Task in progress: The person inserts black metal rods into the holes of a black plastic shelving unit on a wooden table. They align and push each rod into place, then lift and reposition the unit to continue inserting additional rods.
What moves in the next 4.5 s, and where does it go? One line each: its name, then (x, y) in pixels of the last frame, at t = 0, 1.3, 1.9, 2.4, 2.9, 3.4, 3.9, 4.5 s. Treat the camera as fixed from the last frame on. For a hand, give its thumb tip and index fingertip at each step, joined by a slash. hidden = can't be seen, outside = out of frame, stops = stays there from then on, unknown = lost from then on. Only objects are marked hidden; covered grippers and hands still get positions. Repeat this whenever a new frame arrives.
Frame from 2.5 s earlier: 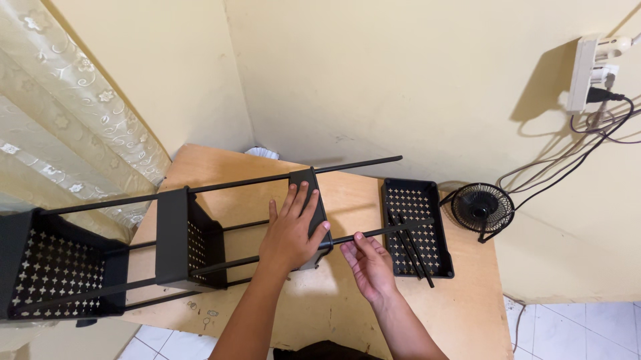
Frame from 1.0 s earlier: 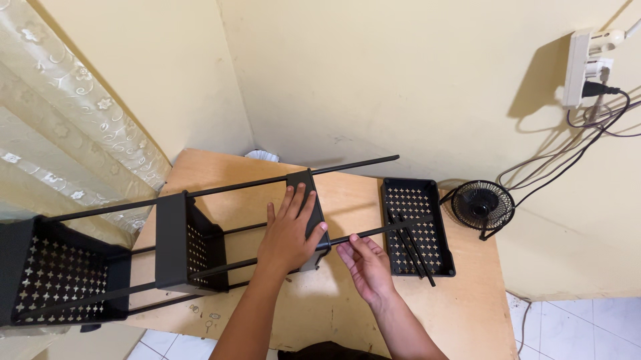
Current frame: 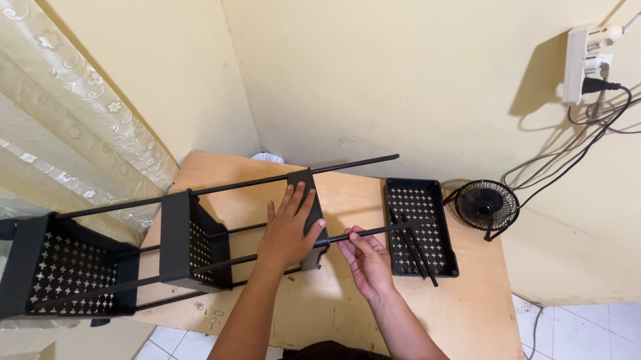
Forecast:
black plastic shelving unit: (179, 240) (185, 240) (201, 243) (200, 243) (187, 249) (180, 252) stops
black metal rod: (381, 230) (391, 226) (413, 237) stops
black metal rod: (356, 164) (356, 164) (356, 164) (356, 164) (362, 185) (365, 190) stops
left hand: (322, 222)/(310, 190) (323, 222)/(313, 190) (331, 231)/(320, 200) (333, 236)/(322, 205) (327, 218)/(317, 208) (329, 218)/(309, 185) stops
right hand: (354, 235)/(354, 230) (381, 236)/(384, 230) (417, 252)/(416, 242) (424, 220)/(426, 214) (382, 192)/(381, 178) (355, 194)/(351, 191) (351, 194)/(350, 202) (344, 197)/(346, 205)

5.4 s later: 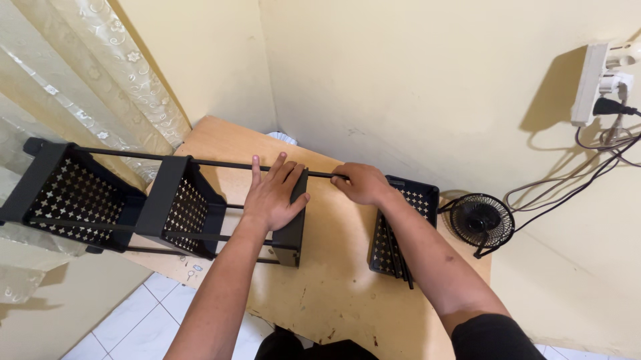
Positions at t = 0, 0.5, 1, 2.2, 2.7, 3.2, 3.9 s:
left hand: (307, 196)/(298, 166) (308, 202)/(300, 167) (311, 202)/(302, 165) stops
right hand: (334, 179)/(335, 177) (338, 182)/(338, 192) (338, 184)/(336, 179) (341, 181)/(342, 171) (345, 182)/(340, 187) (348, 178)/(346, 180) (349, 179)/(349, 181)

